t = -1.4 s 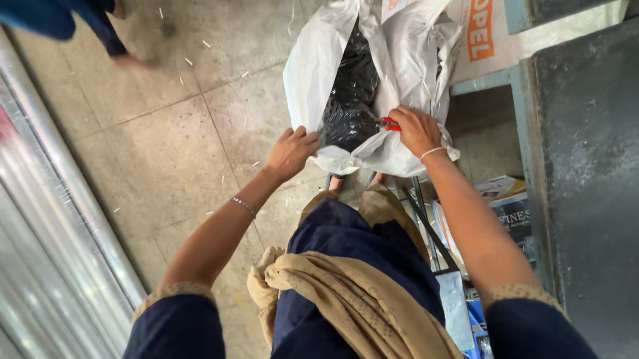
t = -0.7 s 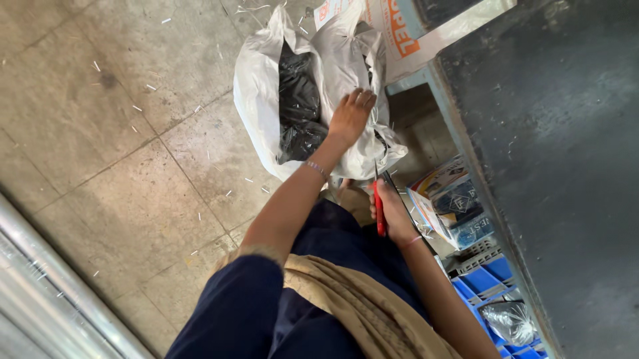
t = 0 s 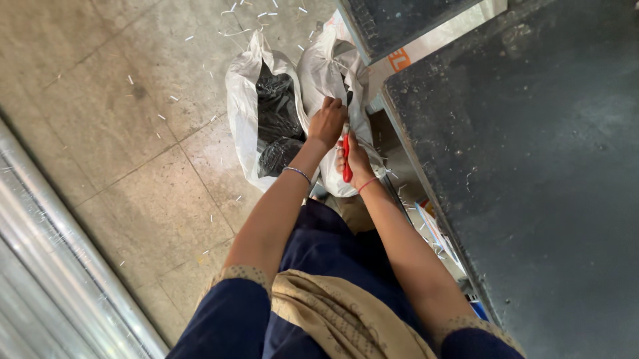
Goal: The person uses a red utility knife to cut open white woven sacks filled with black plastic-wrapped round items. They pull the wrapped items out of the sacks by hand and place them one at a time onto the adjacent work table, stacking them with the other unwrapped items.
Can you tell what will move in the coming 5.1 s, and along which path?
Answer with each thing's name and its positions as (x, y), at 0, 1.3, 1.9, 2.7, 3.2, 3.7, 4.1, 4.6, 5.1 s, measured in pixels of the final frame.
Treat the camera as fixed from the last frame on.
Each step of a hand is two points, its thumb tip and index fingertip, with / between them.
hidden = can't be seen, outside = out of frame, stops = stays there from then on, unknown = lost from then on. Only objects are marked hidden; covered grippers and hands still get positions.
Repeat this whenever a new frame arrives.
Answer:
red utility knife: (346, 154) (372, 230) (375, 165) (347, 206) (354, 178) (371, 215) (370, 177) (382, 180) (365, 154)
white woven sack: (337, 95) (338, 113) (339, 107) (339, 108) (337, 107) (341, 112) (338, 108) (336, 112) (334, 106)
left hand: (344, 115)/(345, 115) outside (351, 150)/(357, 131) (353, 149)/(354, 147) (352, 151)/(354, 147) (350, 142)/(353, 138) (317, 137)/(325, 133) (339, 166)/(345, 159) (339, 174)/(345, 159)
right hand: (349, 120)/(334, 138) (363, 213)/(365, 220) (360, 157)/(377, 154) (346, 170)/(343, 177) (336, 164)/(343, 167) (358, 199)/(361, 207) (361, 166)/(374, 163) (366, 163)/(373, 164) (353, 146)/(361, 147)

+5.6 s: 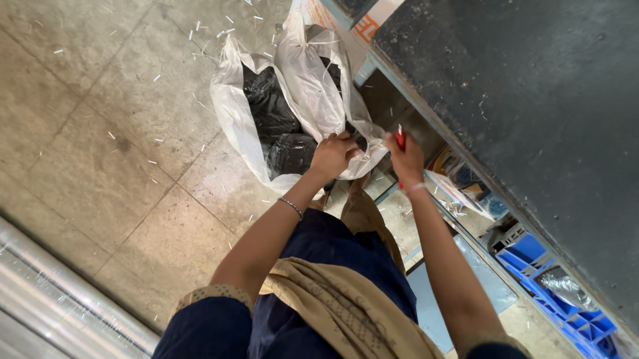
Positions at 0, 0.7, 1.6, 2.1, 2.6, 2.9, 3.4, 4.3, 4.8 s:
red utility knife: (400, 145) (362, 190) (361, 186) (360, 165) (375, 168) (391, 191) (393, 187) (422, 124) (475, 181)
white woven sack: (321, 95) (324, 91) (322, 90) (323, 91) (321, 91) (328, 98) (332, 97) (339, 104) (345, 105)
left hand: (357, 149)/(354, 149) (363, 128)/(362, 126) (361, 127)/(359, 125) (356, 133)/(359, 131) (348, 126)/(353, 122) (334, 101)/(334, 94) (347, 133)/(335, 121) (331, 175)/(331, 173) (326, 163)/(328, 159)
right hand: (382, 130)/(385, 134) (360, 151)/(350, 167) (356, 146)/(349, 163) (348, 143)/(350, 152) (362, 151)/(361, 162) (377, 177)/(384, 184) (380, 185)/(387, 184) (406, 108)/(431, 97) (456, 157)/(462, 169)

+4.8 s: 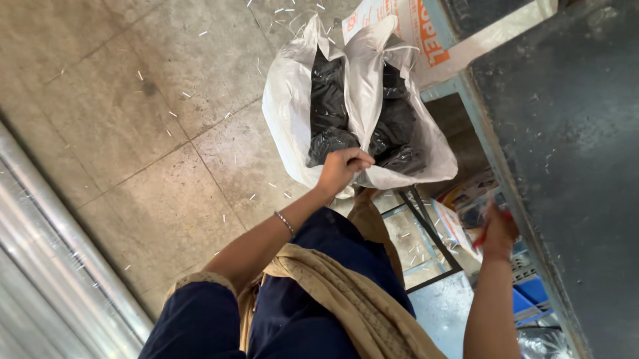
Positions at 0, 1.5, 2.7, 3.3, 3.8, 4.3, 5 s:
red utility knife: (496, 224) (429, 272) (426, 267) (421, 268) (425, 269) (427, 278) (425, 275)
white woven sack: (308, 112) (308, 112) (316, 115) (313, 113) (313, 113) (318, 123) (318, 122)
left hand: (364, 165)/(368, 161) outside (296, 36)/(302, 37) unknown
right hand: (484, 196)/(486, 209) (416, 266)/(421, 268) (414, 264)/(418, 265) (409, 265)/(413, 265) (411, 267)/(415, 268) (413, 275)/(417, 277) (412, 273)/(414, 274)

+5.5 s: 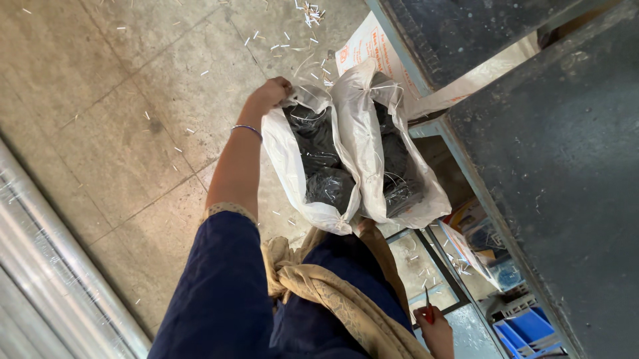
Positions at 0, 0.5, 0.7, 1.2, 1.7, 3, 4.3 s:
red utility knife: (429, 313) (438, 303) (435, 299) (430, 298) (427, 274) (433, 227) (340, 234)
right hand: (415, 310)/(419, 311) (423, 302)/(426, 301) (421, 298)/(425, 297) (416, 296)/(422, 294) (413, 270)/(419, 267) (417, 222)/(427, 215) (339, 244)/(343, 229)

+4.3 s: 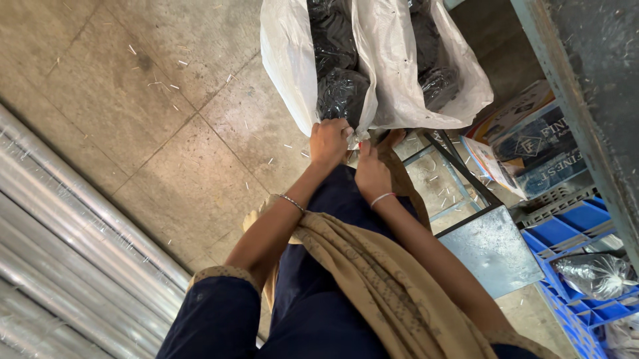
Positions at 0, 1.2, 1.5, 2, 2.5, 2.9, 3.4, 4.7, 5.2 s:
red utility knife: (360, 148) (359, 137) (392, 169) (362, 126) (398, 142) (399, 142) (403, 141) (403, 152) (368, 65)
white woven sack: (318, 65) (320, 52) (318, 61) (319, 69) (320, 61) (317, 60) (319, 63) (320, 64) (302, 56)
left hand: (349, 128)/(346, 131) (343, 132)/(343, 131) (327, 157)/(331, 156) (326, 159)/(329, 157) (282, 120)/(290, 118) (222, 128)/(215, 111) (321, 124)/(314, 122) outside (321, 45)/(330, 10)
right hand: (360, 157)/(364, 142) (355, 152)/(360, 144) (385, 174)/(392, 165) (358, 133)/(370, 126) (384, 141)/(390, 146) (386, 141)/(392, 146) (389, 141)/(397, 144) (393, 153)/(405, 153) (349, 56)/(361, 63)

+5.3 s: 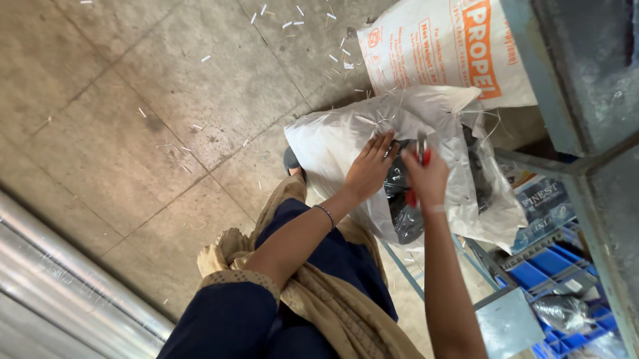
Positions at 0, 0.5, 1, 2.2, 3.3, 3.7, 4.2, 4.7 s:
red utility knife: (421, 162) (395, 110) (402, 95) (356, 149) (344, 147) (343, 141) (342, 143) (341, 147)
white woven sack: (357, 165) (356, 163) (359, 162) (373, 167) (383, 166) (384, 168) (387, 169) (388, 173)
left hand: (383, 165)/(395, 141) (390, 170)/(396, 151) (379, 107)/(376, 92) (380, 92)/(378, 88) (371, 85)/(368, 86) (365, 86)/(366, 82) (360, 85)/(363, 81) (355, 86)/(361, 81)
right hand: (406, 154)/(411, 156) (378, 114)/(385, 115) (381, 92)/(387, 94) (356, 115)/(367, 121) (347, 102)/(357, 110) (341, 97)/(349, 105) (343, 107)/(346, 114) (342, 105)/(344, 110)

